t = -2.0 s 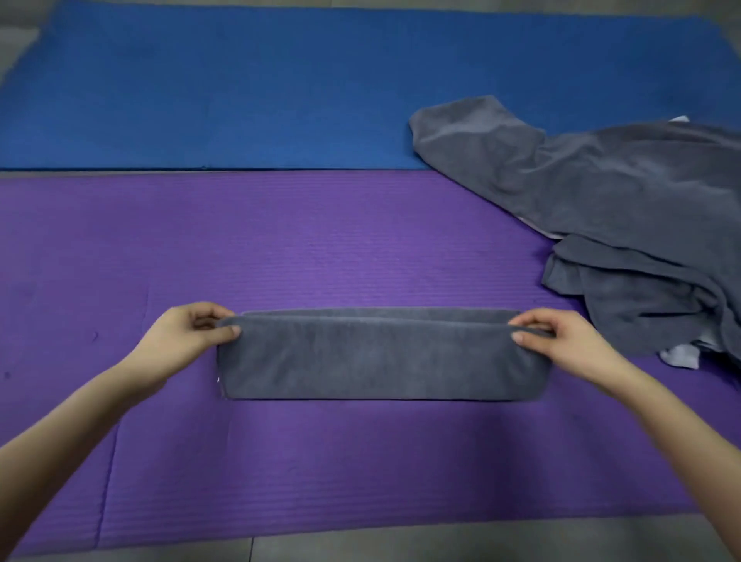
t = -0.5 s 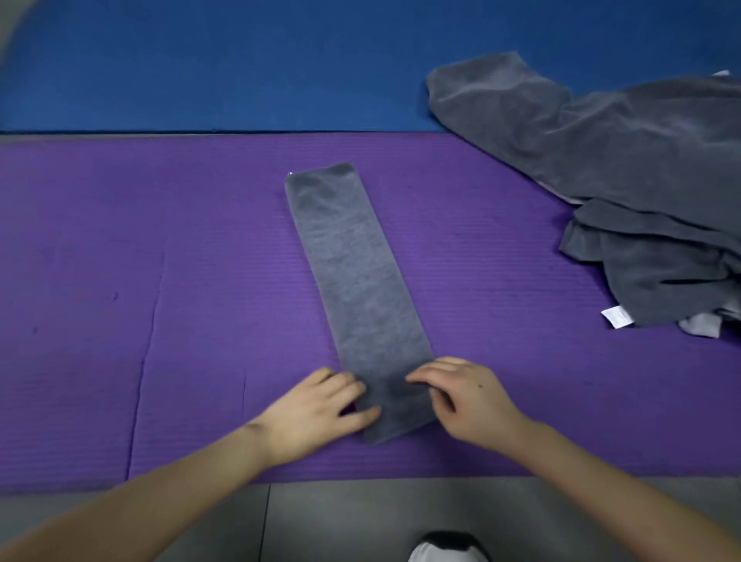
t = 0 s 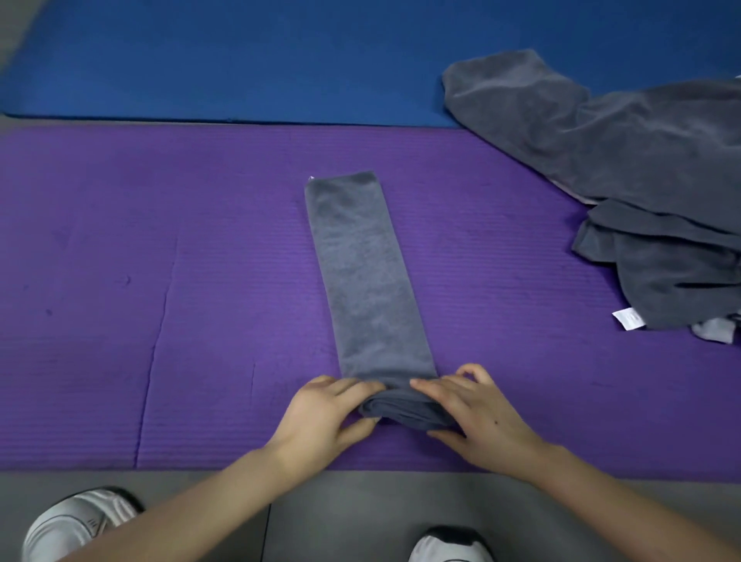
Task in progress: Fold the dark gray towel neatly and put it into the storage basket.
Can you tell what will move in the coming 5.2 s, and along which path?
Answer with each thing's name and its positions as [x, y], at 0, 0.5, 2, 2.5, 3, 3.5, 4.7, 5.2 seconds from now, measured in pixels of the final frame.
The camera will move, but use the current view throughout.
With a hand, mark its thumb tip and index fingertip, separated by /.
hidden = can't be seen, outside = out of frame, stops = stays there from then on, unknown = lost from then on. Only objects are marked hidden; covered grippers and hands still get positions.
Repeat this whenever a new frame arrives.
dark gray towel: [368, 301] [364, 275] [389, 324] [392, 311] [384, 304] [393, 278] hidden hidden
left hand: [376, 414]/[385, 386] [339, 297]/[318, 290] [353, 299]/[344, 261] [353, 294]/[346, 259] [359, 300]/[356, 260] [378, 294]/[375, 239] unknown
right hand: [429, 430]/[411, 376] [389, 299]/[401, 289] [405, 292]/[409, 280] [424, 282]/[442, 260] [405, 312]/[430, 266] [406, 309]/[427, 266] unknown

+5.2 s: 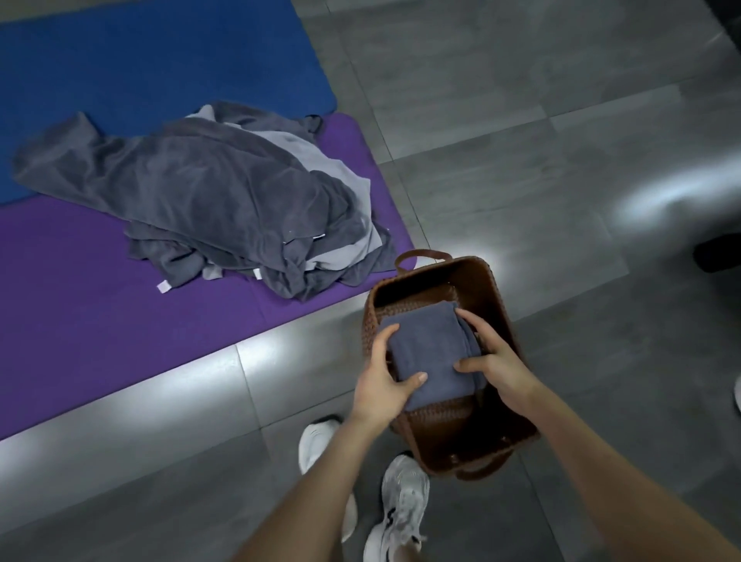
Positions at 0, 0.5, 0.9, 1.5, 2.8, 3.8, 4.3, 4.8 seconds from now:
dark gray towel: [431, 353] [422, 319] [407, 316] [402, 316] [313, 299] hidden hidden hidden
dark gray towel with white logo: [197, 185] [197, 185] [197, 185] [197, 185] [197, 185] [223, 181] [170, 229] [60, 228]
left hand: [435, 374]/[403, 322] [417, 334]/[398, 305] [411, 312]/[393, 309] [403, 327]/[380, 305] [51, 281]/[52, 270] [105, 237]/[109, 231] [45, 222]/[48, 219] outside
right hand: [450, 365]/[452, 311] [433, 331]/[436, 299] [416, 329]/[419, 298] [410, 329]/[413, 307] [211, 294]/[231, 278] [172, 225]/[177, 222] [38, 220]/[42, 221] [6, 242]/[2, 228]

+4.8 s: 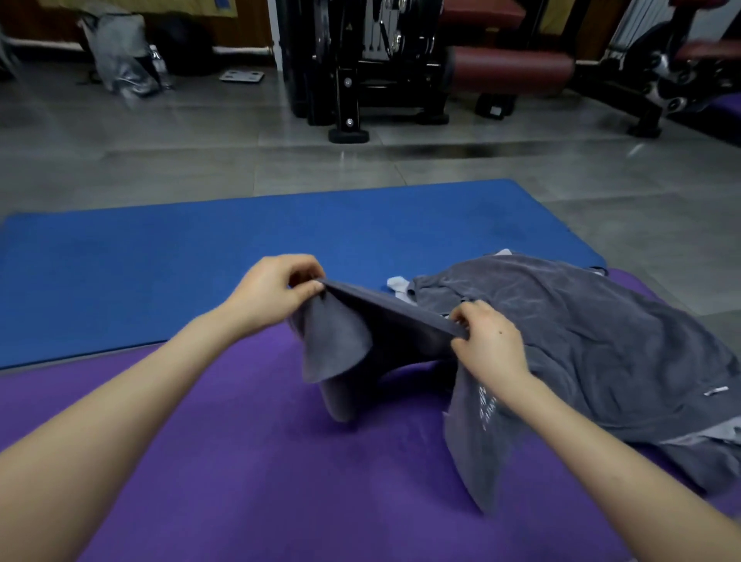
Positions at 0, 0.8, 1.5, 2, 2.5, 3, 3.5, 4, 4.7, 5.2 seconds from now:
dark gray towel with white logo: [399, 342] [251, 470] [268, 481] [323, 479] [325, 479] [332, 450] [323, 455] [286, 470] [291, 452] [292, 481]
left hand: [323, 282]/[321, 286] [147, 364]/[151, 358] [194, 482]/[186, 444] [172, 442]/[175, 423] [102, 479]/[124, 448] [75, 400]/[80, 412] [111, 451]/[112, 427] [94, 462]/[99, 410] [38, 463]/outside outside
right hand: [461, 338]/[455, 321] [330, 363]/[320, 361] [395, 480]/[388, 476] [404, 413]/[399, 400] [304, 451]/[297, 437] [294, 342]/[295, 347] [183, 450]/[181, 414] [115, 414]/[100, 415] [165, 324]/[168, 322] [112, 429]/[104, 406]

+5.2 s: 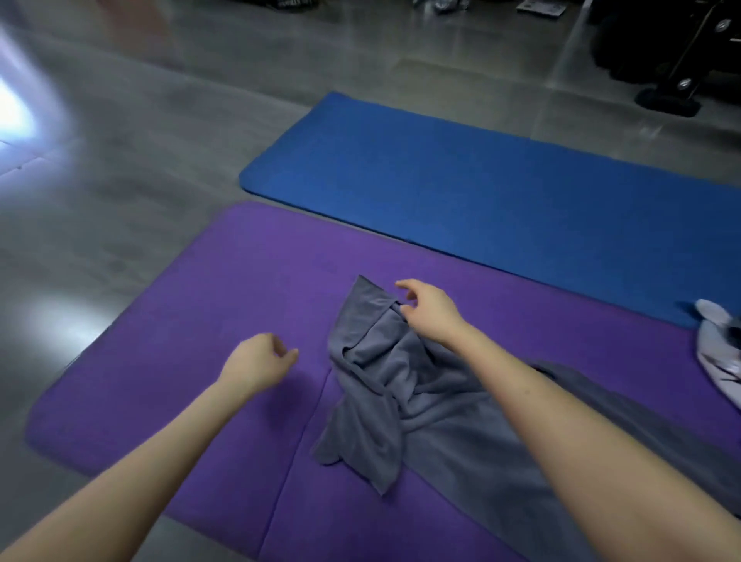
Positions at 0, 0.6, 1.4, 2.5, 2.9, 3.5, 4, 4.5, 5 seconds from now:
dark gray towel with white logo: [498, 446] [466, 440] [402, 418] [420, 430] [425, 426] [418, 398] [461, 405] [466, 413] [476, 435]
left hand: [294, 348]/[281, 358] [338, 421]/[328, 417] [249, 364]/[233, 393] [235, 345]/[248, 337] [326, 277]/[339, 270] [297, 242]/[291, 235] [248, 322]/[246, 323] [187, 394]/[192, 390] [162, 429]/[187, 406]
right hand: [403, 303]/[397, 280] [378, 302]/[396, 288] [355, 294]/[370, 274] [433, 354]/[443, 346] [477, 367]/[482, 363] [472, 300]/[480, 290] [371, 420]/[375, 391] [335, 508]/[339, 471] [387, 555]/[372, 542]

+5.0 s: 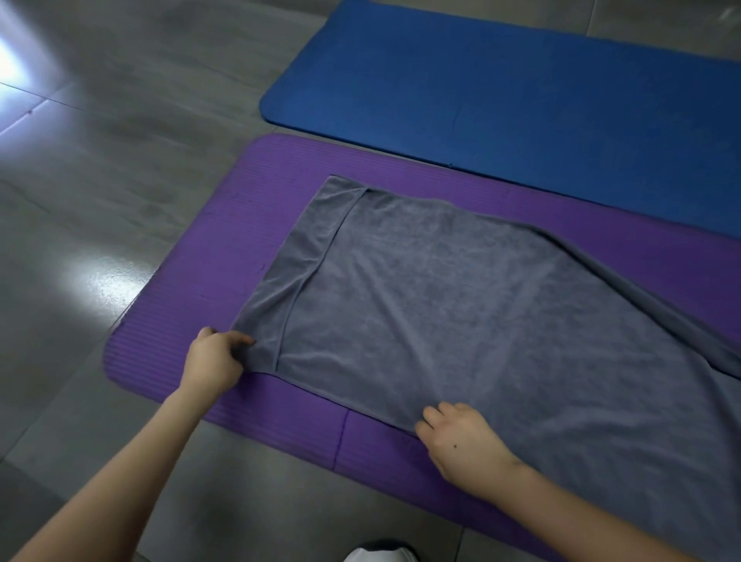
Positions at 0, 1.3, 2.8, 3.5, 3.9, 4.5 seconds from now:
dark gray towel with white logo: [538, 359] [522, 360] [558, 350] [565, 349] [537, 363] [494, 327]
left hand: [228, 363]/[247, 342] [510, 320]/[511, 312] [718, 446]/[680, 415] [659, 433]/[680, 410] [413, 277]/[415, 259] [273, 273]/[256, 278]
right hand: [451, 467]/[437, 456] outside outside outside [556, 370]/[558, 334] [394, 208]/[406, 191]

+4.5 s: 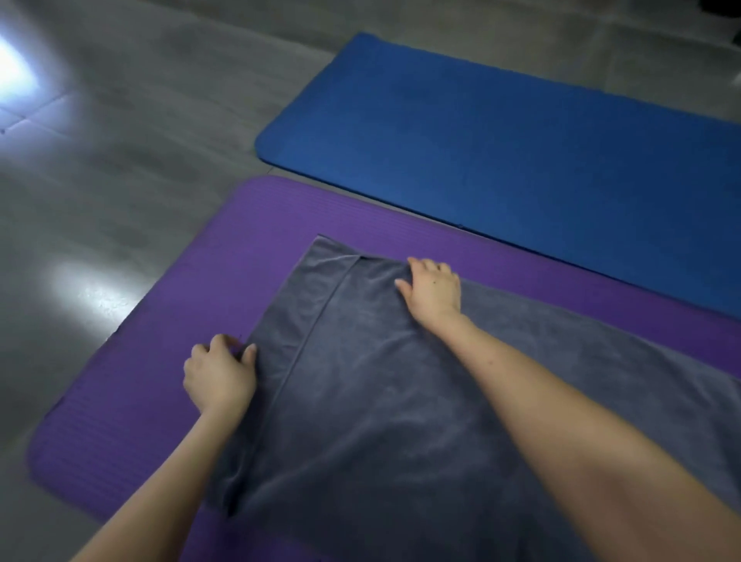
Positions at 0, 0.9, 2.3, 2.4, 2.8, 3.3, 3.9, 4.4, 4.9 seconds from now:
dark gray towel with white logo: [509, 435] [444, 411] [492, 441] [498, 440] [520, 460] [523, 478] [583, 418] [615, 454] [596, 484]
left hand: [250, 346]/[229, 349] [253, 309]/[244, 292] [260, 336]/[248, 335] [253, 332]/[250, 333] [275, 331]/[260, 331] [471, 428]/[484, 402] outside outside outside
right hand: [397, 276]/[411, 254] [355, 253]/[358, 237] [364, 444]/[364, 406] [365, 447]/[364, 406] [364, 447]/[366, 414] [692, 541]/[666, 515] outside outside outside

